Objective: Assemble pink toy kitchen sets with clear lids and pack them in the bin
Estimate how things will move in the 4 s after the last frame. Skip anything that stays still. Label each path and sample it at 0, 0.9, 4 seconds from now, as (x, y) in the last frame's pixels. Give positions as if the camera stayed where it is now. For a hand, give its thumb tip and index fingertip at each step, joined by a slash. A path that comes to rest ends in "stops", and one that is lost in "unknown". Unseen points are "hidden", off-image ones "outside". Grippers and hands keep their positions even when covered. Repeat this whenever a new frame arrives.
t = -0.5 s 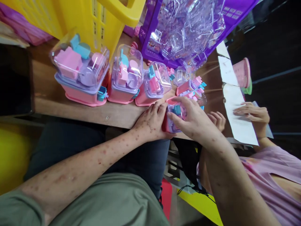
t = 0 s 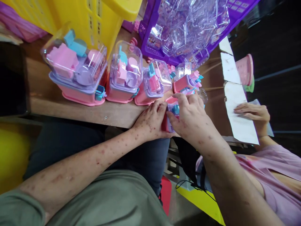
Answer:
pink toy kitchen set: (172, 117) (179, 116) hidden
left hand: (174, 136)/(170, 105) (172, 137)/(169, 105) outside
right hand: (170, 111)/(172, 97) (182, 89)/(174, 94) unknown

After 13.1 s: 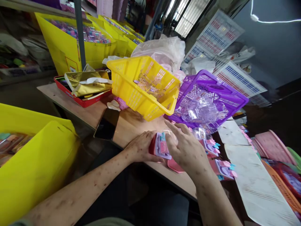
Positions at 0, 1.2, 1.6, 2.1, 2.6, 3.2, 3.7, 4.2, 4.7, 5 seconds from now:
clear plastic lid: (169, 142) (168, 145) (169, 145) (166, 145) (166, 147) (166, 147) (168, 147) (170, 150) (167, 150) (165, 150)
left hand: (164, 163)/(160, 134) (165, 164)/(159, 136) (164, 164)/(159, 136) (159, 163)/(158, 137) (159, 162)/(158, 137) (159, 162)/(158, 138) (162, 164)/(158, 135) (161, 164)/(158, 135) (158, 139)/(159, 139) (157, 138)/(160, 139)
right hand: (169, 134)/(166, 122) (161, 136)/(159, 126) (161, 143)/(161, 130) (156, 149)/(158, 127) (156, 148)/(154, 129) (159, 151)/(154, 131) (157, 122)/(156, 126) (157, 132)/(150, 130) unknown

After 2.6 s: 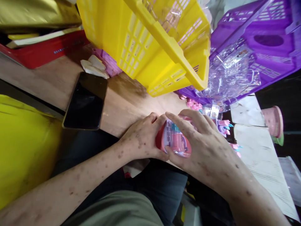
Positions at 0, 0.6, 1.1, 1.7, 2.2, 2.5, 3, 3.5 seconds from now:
clear plastic lid: (179, 139) (179, 138) (182, 138) (184, 142) (181, 144) (180, 145) (177, 148) (177, 142)
left hand: (167, 156)/(168, 123) (167, 156)/(167, 124) (172, 159)/(168, 120) (171, 160)/(168, 119) (171, 129)/(170, 127) (169, 127)/(171, 127) (173, 130)/(175, 125) (175, 147)/(177, 122)
right hand: (167, 142)/(166, 114) (170, 146)/(165, 116) (173, 102)/(168, 107) (166, 116)/(155, 110) unknown

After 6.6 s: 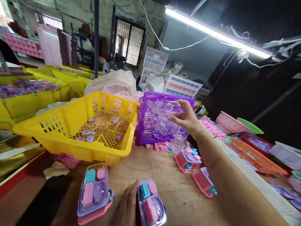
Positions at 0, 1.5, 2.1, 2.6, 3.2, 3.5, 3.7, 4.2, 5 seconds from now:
clear plastic lid: (173, 110) (154, 202) (152, 199) (152, 199) (152, 198) (156, 194) (155, 194) (157, 196) (159, 199)
left hand: (146, 222)/(136, 181) outside/(142, 182) outside/(141, 182) outside/(141, 183) outside/(141, 183) outside/(140, 182) outside/(140, 182) outside/(141, 184) outside/(141, 182)
right hand: (168, 118)/(172, 102) (146, 223)/(134, 180) (138, 216)/(131, 181) (137, 216)/(131, 182) (142, 205)/(135, 186) (142, 200)/(140, 173) (141, 197)/(139, 173) (139, 196)/(137, 177) (134, 172)/(133, 175)

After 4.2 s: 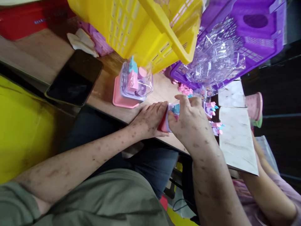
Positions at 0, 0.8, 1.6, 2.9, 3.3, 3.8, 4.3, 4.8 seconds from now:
pink toy kitchen set: (170, 117) (174, 119) (160, 98) (157, 93) stops
pink toy kitchen set: (216, 128) (216, 128) (216, 128) (168, 128) (169, 130) (170, 125) (171, 124) (173, 124)
clear plastic lid: (180, 118) (182, 120) (174, 96) (162, 87) stops
clear plastic lid: hidden hidden hidden hidden hidden (253, 102) (246, 130) (207, 131)
left hand: (165, 133)/(171, 104) (167, 135)/(172, 103) (168, 132)/(181, 125) (160, 133)/(169, 110) (160, 138)/(171, 111) (171, 136)/(179, 109) (174, 139)/(181, 109) (173, 142)/(182, 109)
right hand: (171, 110)/(174, 96) (169, 92)/(162, 96) (204, 102)/(201, 97) (202, 46)/(219, 17) (205, 43)/(222, 26) (288, 101)/(252, 84) (249, 136)/(238, 109) (190, 138)/(193, 124)

